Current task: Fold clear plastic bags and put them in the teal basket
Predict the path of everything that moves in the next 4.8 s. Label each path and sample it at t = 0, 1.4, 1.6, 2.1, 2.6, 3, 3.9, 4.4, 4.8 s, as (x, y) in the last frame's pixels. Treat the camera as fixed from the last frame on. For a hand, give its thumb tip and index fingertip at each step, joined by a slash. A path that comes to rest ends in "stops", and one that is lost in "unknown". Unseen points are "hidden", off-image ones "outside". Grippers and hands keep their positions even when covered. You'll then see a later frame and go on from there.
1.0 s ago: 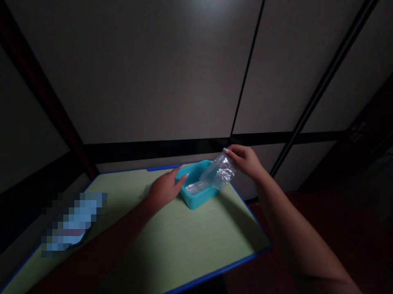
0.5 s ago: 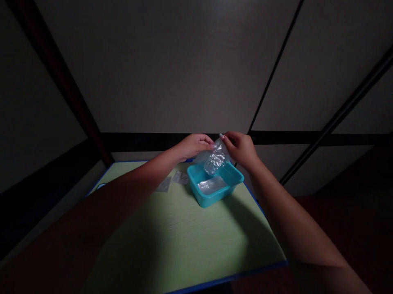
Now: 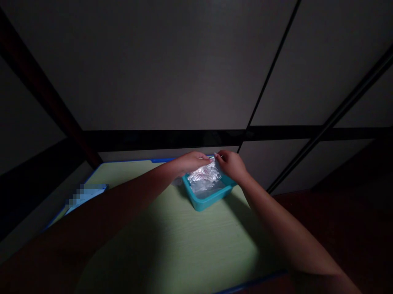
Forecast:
clear plastic bag: (204, 176) (214, 186) (215, 187) (212, 189) (210, 190) (201, 189) (206, 190) stops
clear glove-shaped plastic bag: (153, 186) (153, 186) (153, 186) (153, 186) (153, 186) (156, 187) (155, 183) (153, 174) (149, 176)
left hand: (212, 164)/(212, 164) (209, 192)/(208, 183) (208, 193)/(208, 188) (211, 193)/(209, 184) (192, 171)/(194, 169) (158, 179)/(151, 177) (157, 176)/(154, 181) (150, 165)/(156, 166) (146, 164)/(153, 166)
right hand: (216, 155)/(216, 160) (214, 172)/(212, 168) (216, 177)/(214, 179) unknown

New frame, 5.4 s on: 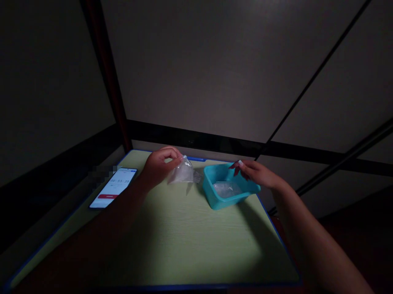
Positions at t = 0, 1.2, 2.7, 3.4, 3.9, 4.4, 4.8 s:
clear glove-shaped plastic bag: (182, 172) (167, 218) (162, 200) (154, 207) (148, 228) (153, 216) (154, 212)
left hand: (183, 158)/(177, 164) (154, 198)/(154, 194) (143, 172)/(147, 175) (133, 169)/(154, 186) (159, 218)/(164, 215) (163, 202)/(163, 205) (163, 201)/(164, 198)
right hand: (238, 164)/(230, 171) (190, 196)/(195, 198) (190, 182)/(195, 183) (194, 184)/(199, 184) (189, 200)/(190, 200) (242, 181)/(237, 175) (223, 183)/(227, 183)

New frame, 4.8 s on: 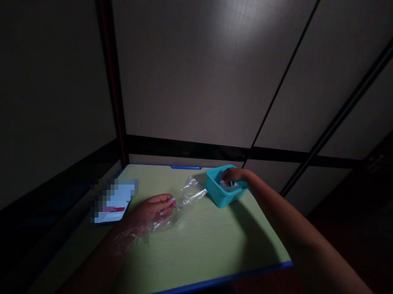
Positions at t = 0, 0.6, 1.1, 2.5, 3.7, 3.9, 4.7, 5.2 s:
clear glove-shaped plastic bag: (167, 212) (165, 213) (146, 191) (190, 231) (202, 238) (201, 238) (191, 235) (189, 234)
teal plastic basket: (227, 185) (228, 186) (224, 185) (226, 176) stops
left hand: (173, 203)/(173, 202) (173, 200)/(173, 201) (148, 177)/(149, 179) (189, 220)/(194, 207) (197, 268)/(206, 235) (199, 270)/(208, 237) (191, 237)/(194, 218) (194, 217)/(192, 200)
right hand: (221, 185)/(225, 184) (230, 166)/(231, 169) (234, 193)/(237, 187) (218, 213)/(218, 203) (212, 230)/(205, 213) (208, 221)/(203, 205) (204, 225)/(194, 208) (197, 224)/(188, 206)

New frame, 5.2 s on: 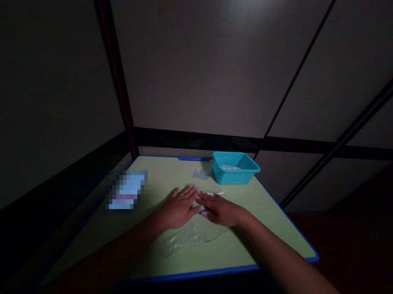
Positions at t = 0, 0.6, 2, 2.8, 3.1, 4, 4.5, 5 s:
clear glove-shaped plastic bag: (195, 225) (197, 217) (189, 222) (192, 216) (191, 215) (188, 213) stops
left hand: (200, 209)/(199, 192) (196, 213)/(195, 191) (187, 211)/(193, 193) (191, 239)/(193, 196) (196, 223)/(193, 189) (186, 188)/(176, 164) (135, 166)/(159, 156) (140, 165)/(167, 165)
right hand: (204, 215)/(195, 198) (209, 210)/(205, 191) unknown

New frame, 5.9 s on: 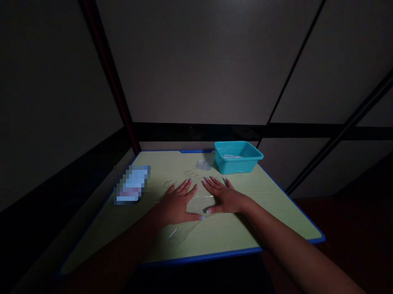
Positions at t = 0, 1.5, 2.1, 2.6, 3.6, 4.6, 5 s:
clear glove-shaped plastic bag: (195, 204) (201, 201) (197, 196) (191, 196) (189, 196) (190, 195) (190, 191)
right hand: (207, 214)/(202, 182) (224, 173)/(228, 175) (216, 210)/(218, 212) (212, 250)/(194, 227) (207, 242)/(194, 219) (199, 241)/(184, 213) (200, 231)/(190, 205)

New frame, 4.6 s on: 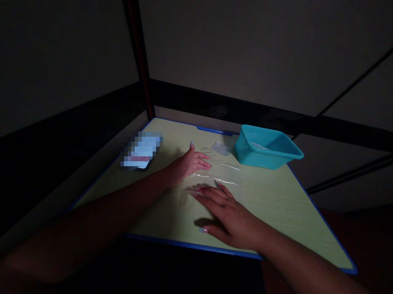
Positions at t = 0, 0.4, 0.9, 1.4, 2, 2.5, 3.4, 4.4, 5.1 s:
clear glove-shaped plastic bag: (203, 180) (204, 175) (206, 173) (207, 176) (208, 177) (210, 178) (217, 184) (208, 186) (209, 187)
left hand: (193, 140)/(211, 159) (194, 142)/(206, 147) (201, 145)/(197, 167) (209, 161)/(205, 177) (207, 185)/(205, 160) (206, 188)/(207, 164) (205, 196)/(217, 177) (199, 156)/(195, 151) (203, 155)/(201, 153)
right hand: (204, 230)/(193, 196) (206, 218)/(200, 189) (207, 210)/(201, 185) (217, 193)/(213, 173) (219, 198)/(218, 171) (220, 198)/(218, 172) (235, 169)/(237, 166) (232, 171)/(235, 171) (232, 171)/(234, 169)

